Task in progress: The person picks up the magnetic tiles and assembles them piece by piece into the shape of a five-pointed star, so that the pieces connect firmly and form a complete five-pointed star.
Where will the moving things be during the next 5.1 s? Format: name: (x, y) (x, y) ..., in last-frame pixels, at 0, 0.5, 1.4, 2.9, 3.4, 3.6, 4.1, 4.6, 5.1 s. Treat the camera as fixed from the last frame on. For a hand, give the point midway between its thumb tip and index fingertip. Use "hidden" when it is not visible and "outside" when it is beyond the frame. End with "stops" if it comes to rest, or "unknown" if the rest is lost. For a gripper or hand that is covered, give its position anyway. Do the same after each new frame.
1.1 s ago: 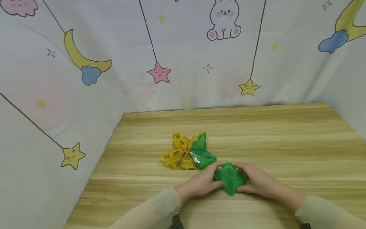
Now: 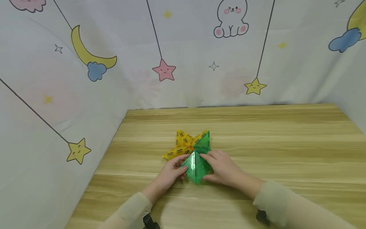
green magnetic tile piece: (196, 167) (191, 165) (192, 164) (211, 167) (220, 170) (222, 171) (226, 170) (228, 170) (230, 171)
yellow and green magnetic tile star: (192, 148) (192, 148) (191, 149) (211, 152) (217, 154) (217, 156) stops
left hand: (186, 160) (181, 159) (182, 159) (190, 155) (196, 158) (197, 162) (198, 156) (196, 144) (196, 146)
right hand: (198, 165) (191, 164) (193, 161) (227, 158) (235, 159) (236, 159) (237, 153) (238, 151) (238, 148)

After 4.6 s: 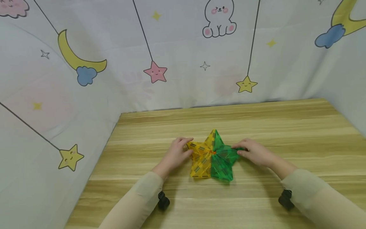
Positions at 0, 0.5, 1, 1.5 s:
green magnetic tile piece: (222, 169) (224, 169) (227, 171) (229, 172)

